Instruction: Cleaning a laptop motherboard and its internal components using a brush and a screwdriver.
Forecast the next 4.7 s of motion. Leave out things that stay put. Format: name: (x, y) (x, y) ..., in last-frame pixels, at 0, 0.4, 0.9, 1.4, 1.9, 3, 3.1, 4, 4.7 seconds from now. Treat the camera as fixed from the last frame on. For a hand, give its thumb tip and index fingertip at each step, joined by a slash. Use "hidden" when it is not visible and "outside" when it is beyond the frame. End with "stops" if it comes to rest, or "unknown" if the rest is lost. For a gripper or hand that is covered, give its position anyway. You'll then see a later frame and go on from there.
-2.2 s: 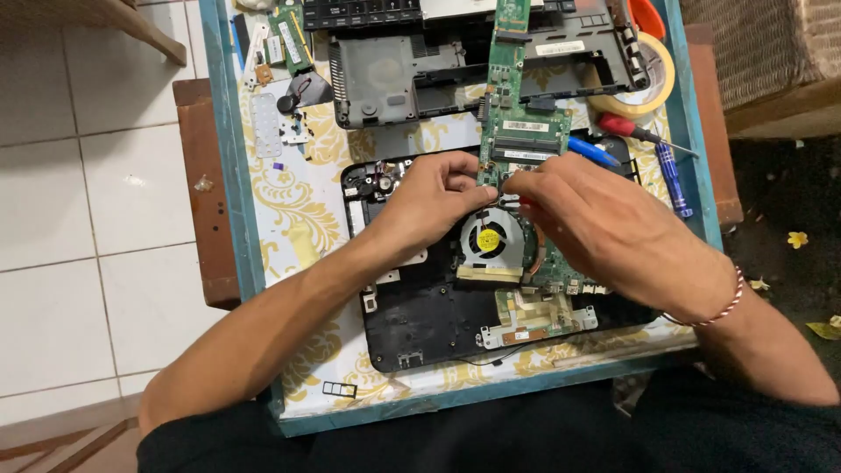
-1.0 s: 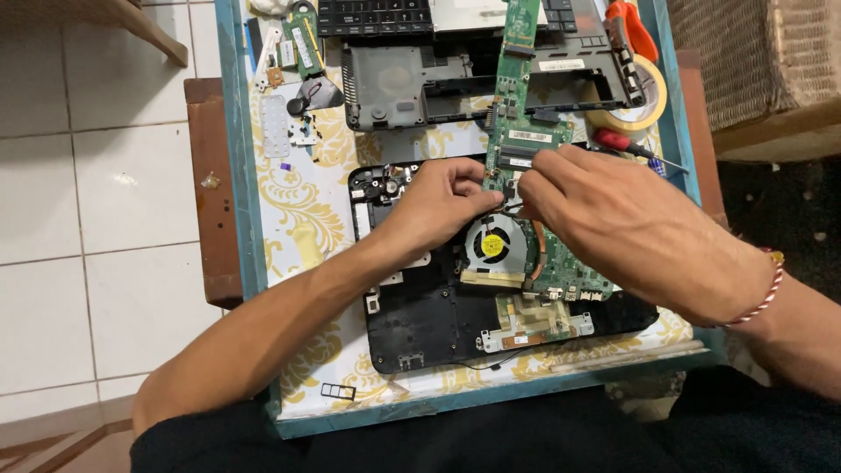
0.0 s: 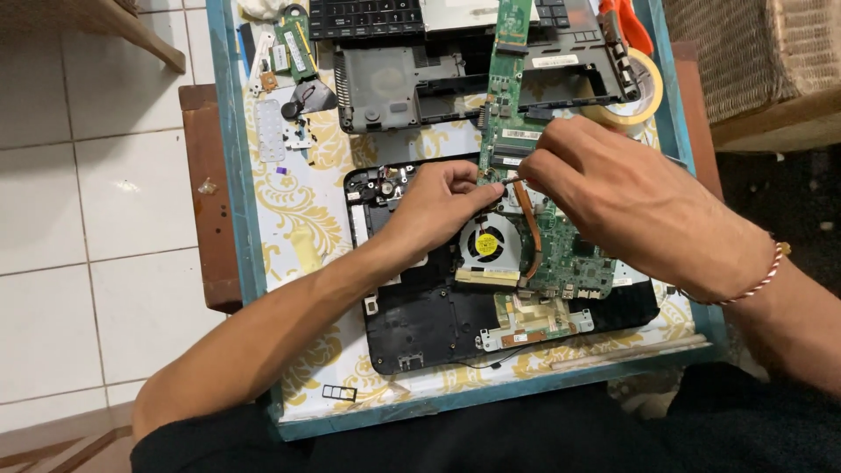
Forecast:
small red-handled screwdriver: (518, 179) (510, 181) hidden hidden hidden (567, 147) (586, 142) (580, 139) (553, 164)
left hand: (501, 184)/(477, 204) (499, 185)/(464, 204) (496, 182)/(483, 205) (494, 180)/(492, 203) (494, 180)/(491, 202) (497, 179)/(500, 192) (492, 175)/(481, 198) (486, 170)/(473, 190) (494, 173)/(492, 189)
right hand: (588, 176)/(542, 179) (543, 174)/(547, 173) (540, 177)/(531, 186) (551, 171)/(526, 175) (556, 175)/(519, 171) (569, 150)/(581, 140) (582, 136)/(591, 136) (581, 137)/(585, 132) (536, 171)/(545, 156)

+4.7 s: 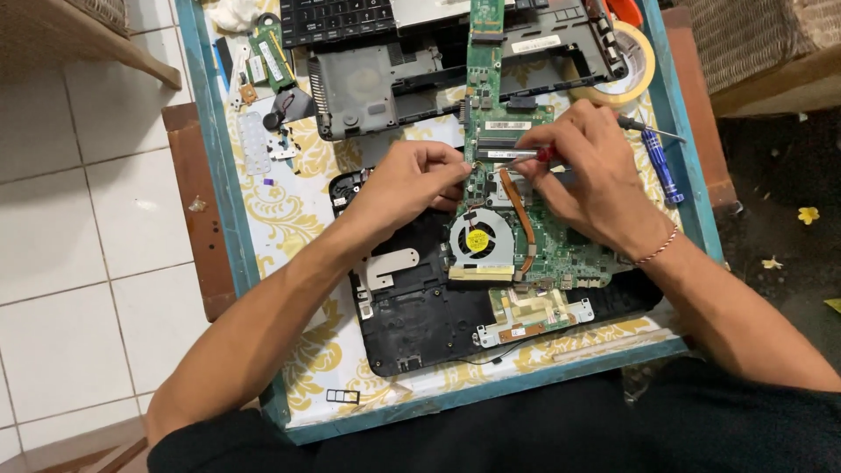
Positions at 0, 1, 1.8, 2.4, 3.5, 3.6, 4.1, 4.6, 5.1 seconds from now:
small red-handled screwdriver: (534, 154) (483, 156) (472, 153) (470, 151) (468, 158) (466, 159) (473, 161) (515, 147) (577, 123)
right hand: (517, 162)/(525, 146) (486, 170)/(490, 166) (484, 173)/(498, 164) (489, 167)/(496, 163) (486, 164)/(488, 165) (488, 166)/(492, 166) (496, 173)/(497, 169) (521, 152)/(514, 145) (570, 119)/(584, 137)

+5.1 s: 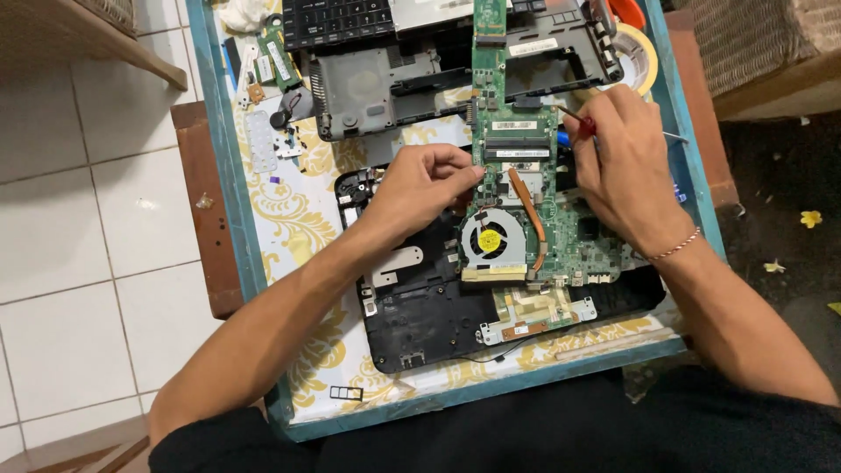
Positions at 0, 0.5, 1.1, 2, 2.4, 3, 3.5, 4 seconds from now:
right hand: (574, 118)/(587, 136) (572, 116)/(581, 137) (570, 117)/(569, 128) (568, 124)/(568, 136) stops

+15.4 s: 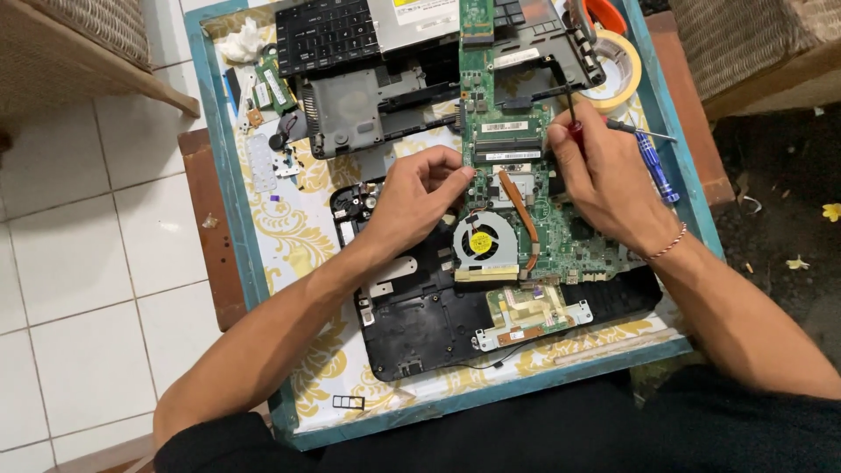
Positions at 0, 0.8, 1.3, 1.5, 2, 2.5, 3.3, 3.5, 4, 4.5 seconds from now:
left hand: (467, 169)/(468, 179) (468, 172)/(469, 176) (469, 180)/(468, 178) (470, 182)/(466, 180) (470, 179)/(469, 177) (467, 171)/(469, 177) (472, 181)/(462, 184) (471, 182)/(460, 187) (481, 182)/(463, 186) (480, 197)/(462, 186)

